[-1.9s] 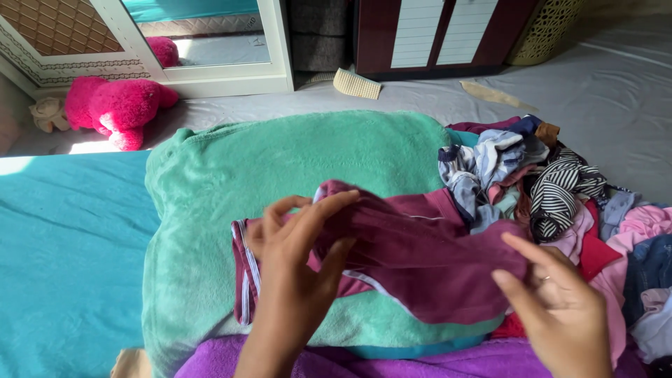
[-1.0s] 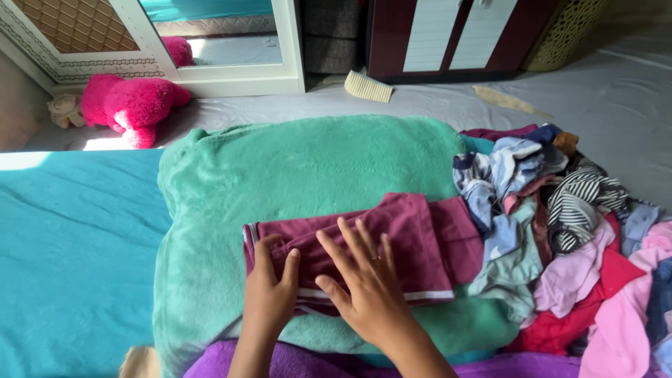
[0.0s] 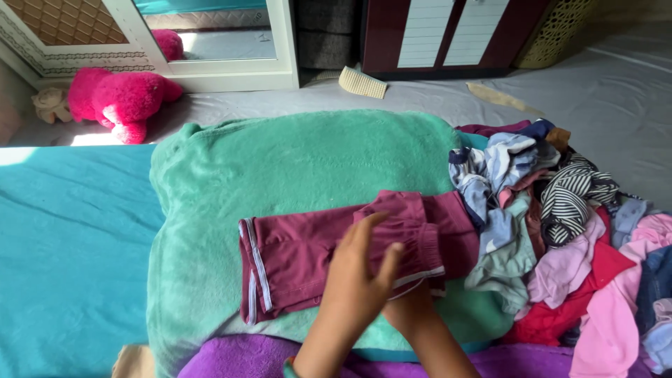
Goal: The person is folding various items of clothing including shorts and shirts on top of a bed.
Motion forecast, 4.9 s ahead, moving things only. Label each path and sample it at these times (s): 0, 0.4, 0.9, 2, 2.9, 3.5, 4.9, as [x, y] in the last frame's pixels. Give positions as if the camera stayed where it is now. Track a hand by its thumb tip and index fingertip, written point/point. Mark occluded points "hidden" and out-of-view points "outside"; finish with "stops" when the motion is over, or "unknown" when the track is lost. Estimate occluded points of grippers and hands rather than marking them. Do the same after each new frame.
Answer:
maroon shorts with white side stripe: [399, 239] [400, 244] [400, 248] [425, 244] [424, 233] [403, 246] hidden
maroon shirt with white trim: [310, 257] [310, 257] [310, 257] [310, 257] [341, 253] [323, 259] [421, 244]
left hand: [400, 250]/[386, 212] [369, 232]/[351, 212] [360, 223]/[349, 219] [355, 239]/[342, 211] [272, 249]/[256, 260] [232, 252]/[230, 254] [376, 211]/[361, 213]
right hand: [367, 270]/[370, 236] [384, 263]/[385, 231] [441, 226]/[442, 229] [453, 232]/[458, 222] [433, 250]/[453, 249] [424, 278]/[405, 272] [390, 271]/[406, 225]

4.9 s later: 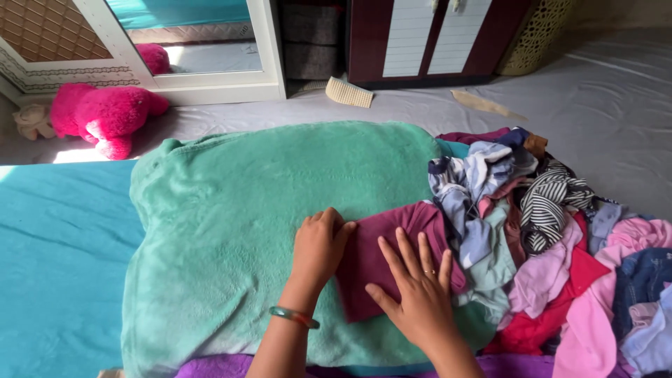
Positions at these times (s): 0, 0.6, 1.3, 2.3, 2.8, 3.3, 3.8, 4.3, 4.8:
maroon shirt with white trim: [394, 257] [298, 277] outside outside stops
light pink ruffle-sleeve shirt: [546, 275] [546, 275] [546, 275] [546, 275] [541, 266] [552, 283] [456, 230] [312, 275] [308, 267]
left hand: [353, 222]/[339, 225] [288, 258]/[296, 234] outside [304, 263]/[297, 229] [302, 263]/[299, 228] [302, 262]/[299, 229] [280, 253]/[289, 243] [275, 245]/[260, 236] [219, 242]/[238, 235]
right hand: [368, 284]/[383, 237] [371, 276]/[375, 248] [295, 274]/[299, 240] [304, 277]/[306, 242] [499, 279]/[518, 260] [586, 299]/[590, 293] [388, 273]/[386, 249] [322, 294]/[318, 284] [382, 221]/[365, 221]

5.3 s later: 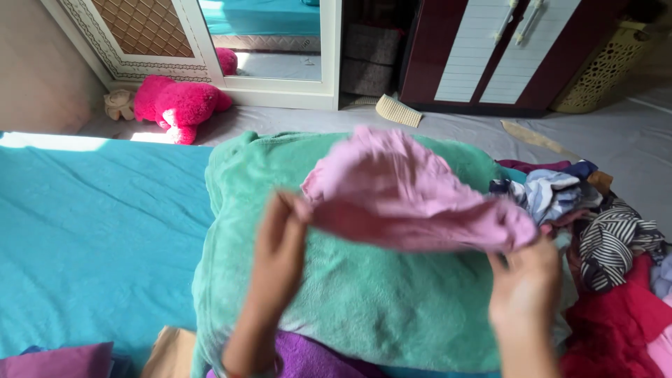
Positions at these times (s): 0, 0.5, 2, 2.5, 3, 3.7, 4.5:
light pink ruffle-sleeve shirt: [404, 200] [398, 220] [401, 269] [379, 250] [370, 249] [397, 263] [433, 279]
left hand: [309, 218]/[308, 210] [377, 271]/[377, 255] [452, 326]/[450, 329] [316, 206]/[308, 206] [276, 215]/[271, 220] [343, 211]/[371, 225] [333, 254]/[349, 230]
right hand: [524, 246]/[527, 226] [431, 308]/[431, 309] [410, 303]/[397, 290] [384, 228]/[351, 224] [493, 269]/[471, 254] [478, 309]/[488, 297] [559, 275]/[531, 258]

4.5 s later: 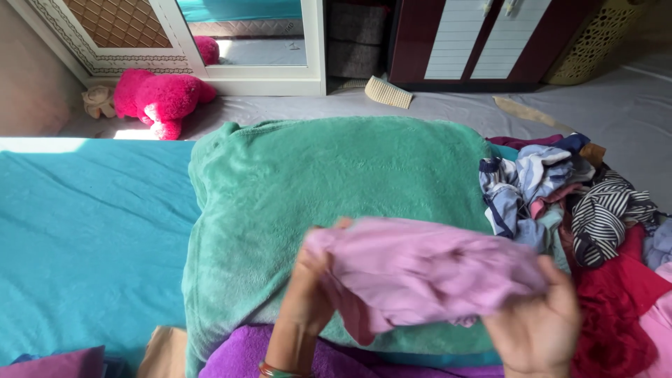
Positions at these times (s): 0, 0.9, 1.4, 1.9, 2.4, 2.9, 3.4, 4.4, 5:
light pink ruffle-sleeve shirt: [420, 273] [425, 275] [431, 284] [433, 281] [424, 282] [412, 282] [400, 284] [459, 170] [378, 174]
left hand: [322, 251]/[338, 226] [429, 294]/[428, 275] [395, 306]/[381, 313] [452, 303]/[427, 305] [420, 301]/[392, 202] [347, 250]/[297, 183] [384, 256]/[394, 228] [396, 40]/[405, 30] [298, 228]/[300, 205]
right hand: [548, 263]/[520, 247] [538, 292]/[507, 249] [540, 293]/[498, 250] [520, 340]/[476, 272] [491, 329]/[476, 288] [493, 322]/[478, 284] [430, 326]/[437, 267] [588, 220]/[592, 203] [391, 278]/[396, 273]

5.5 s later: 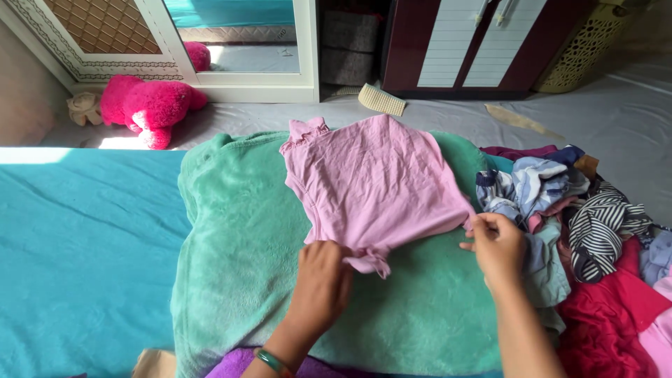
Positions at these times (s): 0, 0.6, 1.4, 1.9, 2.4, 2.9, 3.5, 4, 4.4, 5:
light pink ruffle-sleeve shirt: [373, 189] [368, 223] [369, 225] [365, 228] [364, 227] [349, 247] [349, 244] [352, 248] [351, 254] [354, 255]
left hand: [351, 268]/[350, 256] [283, 324]/[282, 301] [302, 297]/[297, 285] [278, 320]/[264, 304] [250, 300]/[249, 296] [243, 277]/[232, 284] [250, 273]/[230, 279] [276, 295]/[259, 279] [315, 341]/[321, 321] [303, 267]/[292, 266]
right hand: [474, 218]/[476, 217] [456, 295]/[476, 283] [345, 283]/[343, 281] [338, 328]/[336, 318] [455, 277]/[468, 272] [454, 286]/[468, 282] [485, 307]/[476, 303] [483, 317]/[473, 307] [489, 319]/[486, 311] [489, 289]/[479, 281]

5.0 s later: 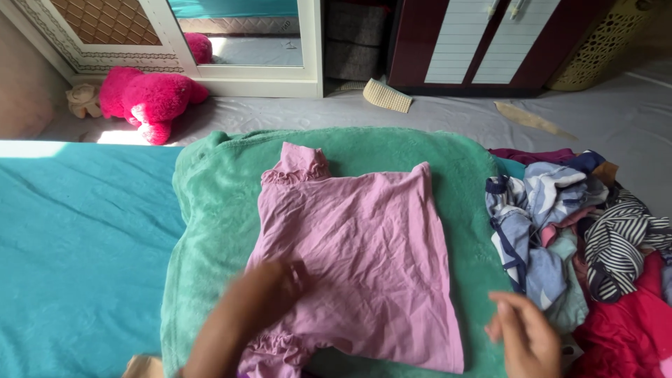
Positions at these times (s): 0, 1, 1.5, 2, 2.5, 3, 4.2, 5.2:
light pink ruffle-sleeve shirt: [357, 268] [345, 253] [333, 244] [337, 248] [335, 235] [333, 221] [340, 264] [348, 277]
left hand: [302, 279]/[291, 277] [275, 149]/[267, 145] [261, 182]/[235, 179] [238, 230]/[230, 213] [232, 286]/[241, 262] [236, 276]/[225, 248] [239, 275]/[215, 257] [258, 268]/[262, 253]
right hand: [501, 307]/[491, 296] [416, 167]/[416, 161] [344, 222]/[358, 183] [452, 269]/[446, 243] [436, 279]/[421, 267] [427, 262]/[436, 236] [400, 273]/[431, 227] [417, 227]/[408, 213]

